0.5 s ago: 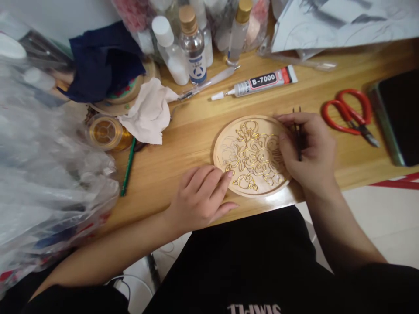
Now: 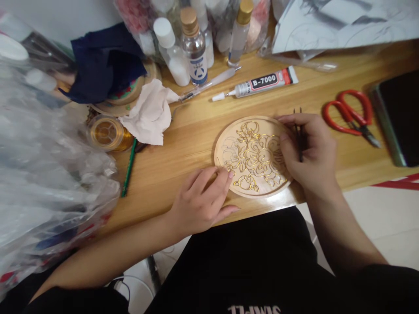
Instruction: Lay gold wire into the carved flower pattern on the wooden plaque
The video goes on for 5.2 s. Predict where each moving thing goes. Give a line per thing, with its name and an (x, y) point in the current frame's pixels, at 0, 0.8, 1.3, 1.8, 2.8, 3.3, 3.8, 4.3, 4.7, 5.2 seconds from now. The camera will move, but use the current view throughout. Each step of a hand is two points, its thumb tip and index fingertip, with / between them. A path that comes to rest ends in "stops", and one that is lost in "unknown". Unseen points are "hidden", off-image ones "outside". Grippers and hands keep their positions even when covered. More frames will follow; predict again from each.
black tweezers: (300, 137) (300, 137) (301, 138) (300, 138) (300, 138) (299, 138) (299, 138) (300, 138) (301, 140) (311, 181)
right hand: (280, 140)/(279, 123) (280, 141)/(279, 121) (279, 138)/(280, 120) (279, 137)/(279, 120) (278, 140)/(279, 122) (279, 139)/(279, 122) (279, 137)/(279, 120) (279, 136)/(279, 121) (284, 133)/(281, 120) (273, 160)/(274, 147)

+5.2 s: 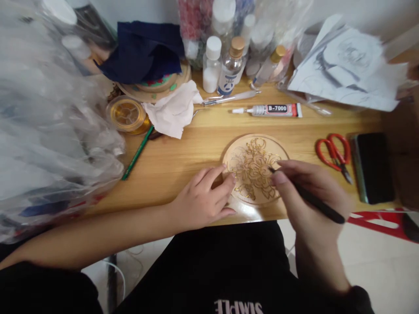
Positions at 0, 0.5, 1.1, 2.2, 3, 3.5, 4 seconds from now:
black tweezers: (308, 195) (311, 194) (317, 203) (401, 269) outside hidden hidden
curled piece of gold wire: hidden hidden hidden (338, 244) (376, 298) hidden hidden
left hand: (236, 210)/(232, 186) (230, 198)/(235, 182) (232, 173)/(232, 172) (319, 284)/(332, 288) (368, 283)/(366, 299) unknown
right hand: (279, 174)/(282, 163) (289, 179)/(297, 165) (298, 189)/(305, 176) (332, 240)/(358, 232) (403, 285)/outside unknown

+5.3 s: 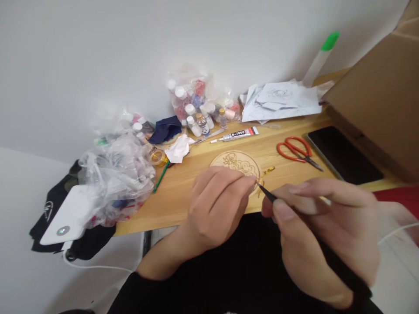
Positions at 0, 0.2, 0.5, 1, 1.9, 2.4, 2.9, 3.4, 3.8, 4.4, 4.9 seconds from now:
black tweezers: (314, 238) (306, 239) (306, 227) (300, 222) (292, 216) (295, 216) (287, 217) (253, 193) (249, 204) (283, 186) (277, 190)
curled piece of gold wire: (263, 178) (261, 178) (259, 173) (258, 171) (255, 170) (256, 170) (255, 169) (252, 184) (252, 198) (245, 191) (246, 185)
left hand: (249, 187)/(257, 183) (247, 185)/(254, 183) (249, 181)/(253, 178) (248, 179)/(253, 178) (247, 178)/(250, 176) (249, 178)/(253, 178) (248, 178)/(252, 179) (247, 189)/(248, 197) (242, 200)/(246, 208) (235, 197)/(236, 202) (237, 190)/(239, 195)
right hand: (272, 208)/(294, 190) (265, 202)/(277, 194) (267, 198)/(286, 182) (266, 194)/(281, 181) (262, 193)/(277, 175) (264, 197)/(280, 176) (260, 191)/(259, 190) (255, 209)/(242, 205) (253, 223)/(242, 219) (259, 182)/(258, 186) (250, 182)/(253, 194)

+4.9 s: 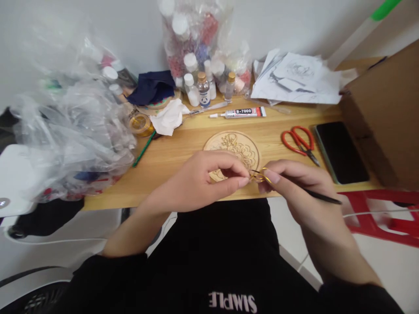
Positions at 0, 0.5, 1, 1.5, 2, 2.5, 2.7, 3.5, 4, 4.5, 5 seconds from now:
black tweezers: (298, 188) (301, 189) (317, 198) (306, 192) (316, 195) (303, 193) (300, 193) (316, 194) (320, 182) (316, 182) (308, 197)
curled piece of gold wire: (259, 176) (268, 168) (273, 165) (273, 168) (269, 170) (264, 166) (263, 163) (267, 175) (268, 186) (269, 177) (267, 173)
left hand: (247, 181)/(249, 187) (257, 170)/(260, 172) (257, 166)/(265, 168) (260, 170)/(266, 172) (257, 172)/(264, 178) (257, 171)/(261, 169) (256, 165)/(258, 165) (255, 173)/(258, 182) (258, 185)/(258, 193) (263, 173)/(262, 173) (269, 168)/(277, 170)
right hand: (264, 173)/(263, 187) (273, 168)/(267, 178) (281, 180)/(291, 163) (275, 179)/(281, 162) (278, 179)/(276, 168) (272, 173)/(275, 163) (269, 173)/(271, 163) (278, 179)/(273, 173) (284, 178)/(269, 185) (277, 167)/(272, 166) (276, 171)/(280, 165)

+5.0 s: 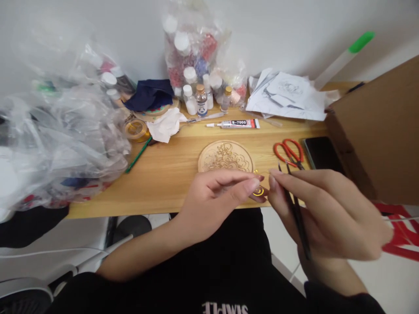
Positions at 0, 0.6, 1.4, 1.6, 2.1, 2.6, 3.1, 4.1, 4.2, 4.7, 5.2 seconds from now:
black tweezers: (297, 213) (295, 222) (293, 214) (292, 212) (290, 210) (296, 219) (298, 228) (313, 255) (318, 262) (362, 302) outside
curled piece of gold wire: (259, 188) (258, 189) (255, 187) (255, 187) (254, 189) (253, 195) (255, 203) (272, 215) (274, 219) (278, 252) (282, 274)
left hand: (261, 183)/(269, 185) (258, 180)/(270, 187) (255, 179)/(265, 196) (254, 179)/(262, 198) (254, 180)/(265, 185) (253, 187)/(269, 197) (259, 193)/(268, 204) (274, 220)/(278, 236) (275, 225)/(276, 240) (272, 254)/(277, 268) (279, 282)/(289, 310)
right hand: (268, 185)/(271, 181) (268, 187)/(271, 185) (263, 185)/(266, 182) (261, 187)/(263, 181) (262, 184)/(263, 180) (264, 190)/(264, 187) (269, 197)/(267, 194) (280, 207)/(286, 216) (283, 212)/(292, 222) (284, 249)/(289, 259) (285, 259)/(290, 270)

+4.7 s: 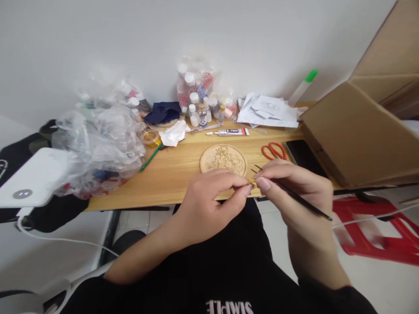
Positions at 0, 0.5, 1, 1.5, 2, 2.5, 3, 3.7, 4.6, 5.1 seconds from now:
black tweezers: (293, 194) (293, 199) (290, 195) (279, 190) (277, 186) (255, 177) (238, 175) (230, 171) (231, 175) (234, 169)
curled piece of gold wire: (253, 184) (254, 190) (250, 187) (251, 191) (252, 189) (232, 176) (219, 168) (215, 167) stops
left hand: (249, 186)/(253, 196) (252, 194)/(258, 206) (247, 183)/(256, 199) (247, 189)/(255, 200) (246, 186)/(252, 197) (237, 181)/(239, 187) (217, 166)/(218, 172) (212, 166)/(214, 170) stops
right hand: (257, 184)/(257, 183) (256, 185)/(258, 187) (253, 178)/(257, 182) (249, 179)/(249, 183) (250, 176)/(249, 182) (233, 170)/(234, 175) (225, 171)/(221, 165) (221, 168)/(215, 164) (223, 172)/(218, 167) (225, 168)/(219, 164)

